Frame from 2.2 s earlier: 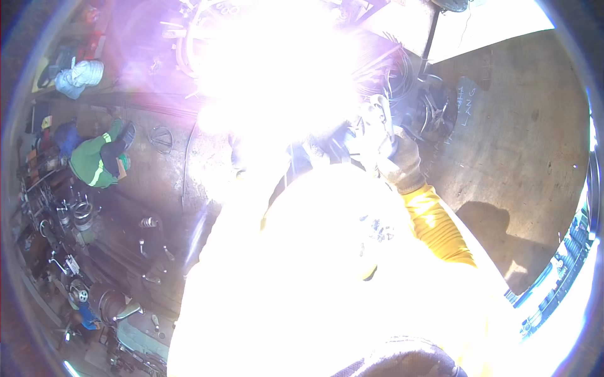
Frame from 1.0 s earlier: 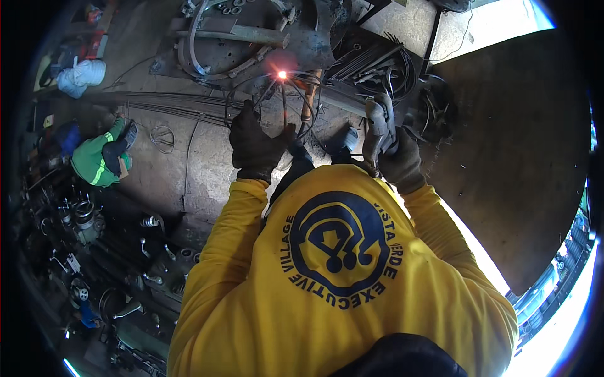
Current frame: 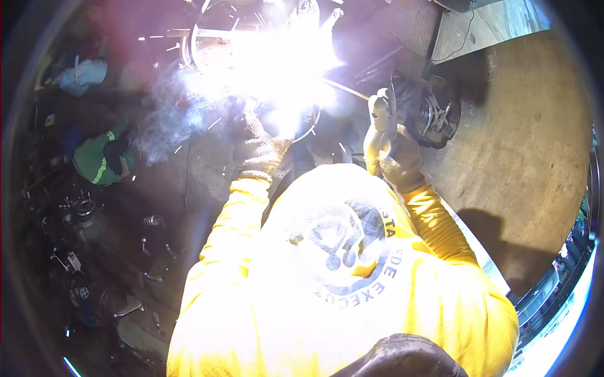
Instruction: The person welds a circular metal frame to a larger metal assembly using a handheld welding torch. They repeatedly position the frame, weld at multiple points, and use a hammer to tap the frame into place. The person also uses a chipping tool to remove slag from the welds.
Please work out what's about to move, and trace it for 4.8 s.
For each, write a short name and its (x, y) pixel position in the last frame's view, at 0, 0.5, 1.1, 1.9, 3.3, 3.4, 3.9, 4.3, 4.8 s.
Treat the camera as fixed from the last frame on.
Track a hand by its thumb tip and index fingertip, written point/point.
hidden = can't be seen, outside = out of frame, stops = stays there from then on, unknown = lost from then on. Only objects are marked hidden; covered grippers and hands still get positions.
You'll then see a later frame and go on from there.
welding electrode holder: (379, 127) (380, 128) (375, 126) (394, 118) hidden hidden hidden hidden hidden
left hand: (293, 125)/(262, 90) (290, 129)/(248, 97) (288, 121)/(266, 102) (288, 128)/(255, 94) stops
right hand: (376, 145)/(378, 119) (371, 143)/(378, 124) (368, 146)/(373, 126) (382, 133)/(390, 120) unknown

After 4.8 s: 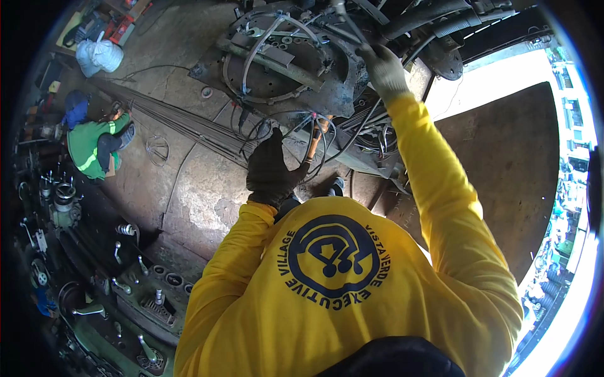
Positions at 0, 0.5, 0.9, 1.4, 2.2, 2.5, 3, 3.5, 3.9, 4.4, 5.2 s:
chipping hammer: (351, 26) (339, 137) (331, 146) (337, 149) (340, 144) (338, 151) (334, 139) (331, 130) (336, 123) (333, 124) (344, 128)
right hand: (361, 48)/(360, 52) (339, 149)/(341, 140) (331, 152)/(334, 142) (336, 152)/(337, 144) (336, 151)/(341, 146) (337, 154)/(340, 148) (334, 152)/(337, 149) (334, 149)/(337, 145) (334, 147)/(337, 143) (333, 147)/(336, 143) (342, 145)/(344, 145)

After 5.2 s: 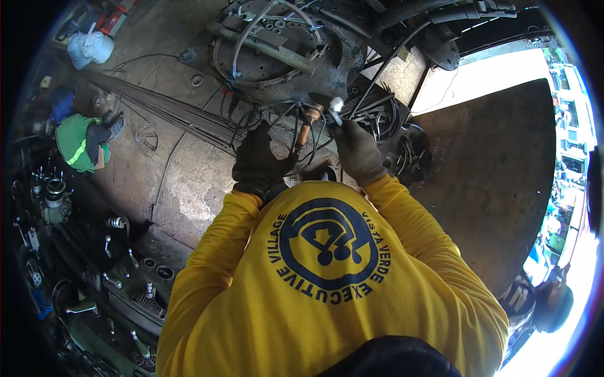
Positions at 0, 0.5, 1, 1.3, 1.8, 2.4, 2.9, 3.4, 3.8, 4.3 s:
circular metal rod frame: (279, 128) (293, 119) (296, 122) (275, 120) (278, 127) (283, 128) (283, 127) (281, 127) (283, 123) (291, 127)
chipping hammer: (336, 113) (383, 119) (385, 127) (369, 125) (323, 101) (316, 106) (325, 110) (334, 100) (367, 119) (359, 120)
left hand: (295, 156)/(265, 118) (287, 162)/(244, 104) (292, 164)/(249, 107) (286, 153)/(250, 113) (289, 153)/(259, 116) (293, 152)/(265, 118) (293, 152)/(267, 120) (290, 153)/(263, 117) (287, 161)/(241, 114) (285, 169)/(234, 111)
right hand: (334, 130)/(337, 131) (370, 132)/(366, 140) (376, 141)/(366, 142) (362, 142)/(355, 143) (331, 125)/(330, 125) (326, 131)/(325, 121) (327, 132)/(328, 119) (338, 125)/(338, 121) (362, 137)/(359, 138) (354, 138)/(352, 139)

